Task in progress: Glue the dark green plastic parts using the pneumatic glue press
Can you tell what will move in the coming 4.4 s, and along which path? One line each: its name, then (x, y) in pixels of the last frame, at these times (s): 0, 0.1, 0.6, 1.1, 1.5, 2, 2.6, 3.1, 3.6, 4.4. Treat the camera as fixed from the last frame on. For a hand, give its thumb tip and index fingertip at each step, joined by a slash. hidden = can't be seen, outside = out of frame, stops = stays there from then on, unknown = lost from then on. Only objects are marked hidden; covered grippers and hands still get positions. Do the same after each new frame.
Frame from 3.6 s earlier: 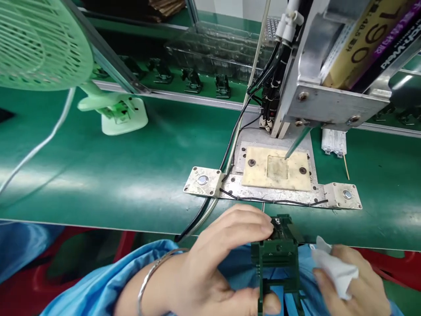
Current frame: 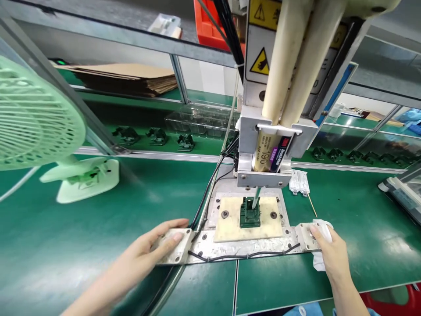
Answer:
left hand: (185, 228)/(187, 220) (181, 229)/(183, 221) (180, 227)/(181, 223) (180, 227)/(181, 224) (181, 228)/(182, 223) (181, 228)/(182, 223) (182, 228)/(183, 225) (185, 227)/(182, 225) (184, 227)/(182, 225) (250, 227)/(245, 196)

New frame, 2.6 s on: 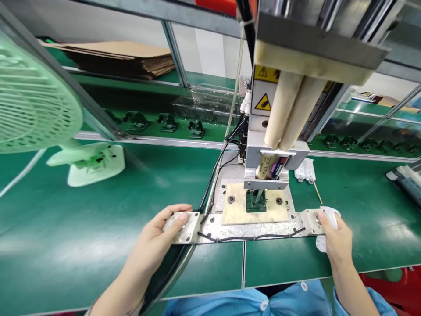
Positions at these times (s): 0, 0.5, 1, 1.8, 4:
dark green plastic part: (256, 200) (256, 200) (256, 200) (256, 198) (255, 287)
white wiping cloth: (326, 226) (328, 226) (328, 226) (328, 227) (326, 191)
left hand: (190, 212)/(190, 210) (192, 211)/(189, 209) (191, 211)/(189, 209) (256, 212)/(250, 183) outside/(254, 259)
right hand: (318, 212)/(320, 212) (319, 212)/(321, 214) (320, 212)/(322, 214) (319, 212)/(321, 214) (318, 190)/(324, 192)

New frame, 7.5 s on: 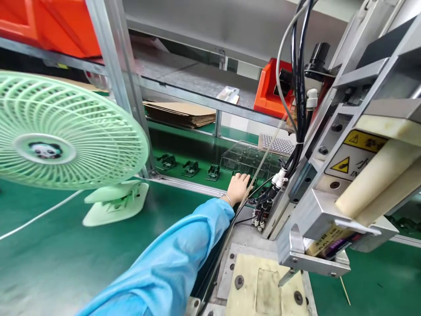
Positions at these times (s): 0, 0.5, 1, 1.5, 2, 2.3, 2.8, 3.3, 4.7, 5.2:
dark green plastic part: hidden (238, 181) (213, 241) outside (277, 285) (276, 289) stops
left hand: (253, 185)/(252, 177) (242, 175)/(239, 171) (217, 248)/(218, 233) outside (285, 305)/(275, 265) (263, 292)/(259, 242) (197, 295)/(194, 281) (198, 295)/(194, 285) (199, 294)/(193, 283) (198, 296)/(194, 287)

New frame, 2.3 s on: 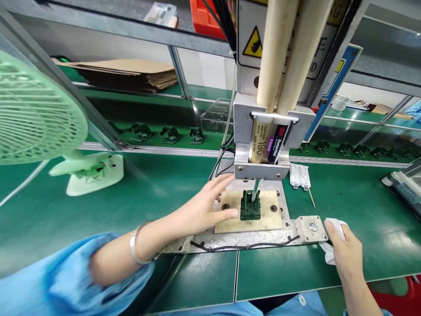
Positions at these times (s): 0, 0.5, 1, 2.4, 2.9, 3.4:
white wiping cloth: (333, 239) (324, 231) stops
left hand: (236, 209)/(234, 181) (183, 221)/(185, 216) stops
right hand: (324, 220)/(325, 227) (314, 218)/(318, 220) (313, 219)/(318, 221) (313, 219)/(316, 219) (313, 220)/(319, 221) (314, 219)/(320, 222)

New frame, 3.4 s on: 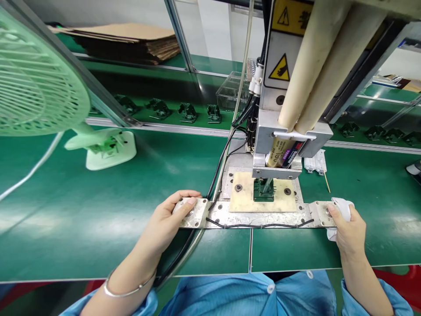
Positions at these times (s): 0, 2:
dark green plastic part: (264, 190) (247, 303)
white wiping cloth: (339, 216) (343, 253)
left hand: (198, 198)/(198, 196) (267, 253)/(276, 289)
right hand: (328, 204)/(332, 207) (350, 267)/(338, 268)

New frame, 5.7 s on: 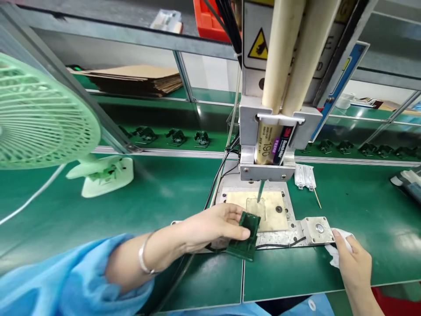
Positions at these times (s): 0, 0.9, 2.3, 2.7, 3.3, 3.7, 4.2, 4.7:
dark green plastic part: (244, 235) (257, 207) stops
white wiping cloth: hidden (337, 244) (327, 225) (327, 226) (329, 239) stops
left hand: (252, 235)/(253, 218) (208, 214)/(206, 194) unknown

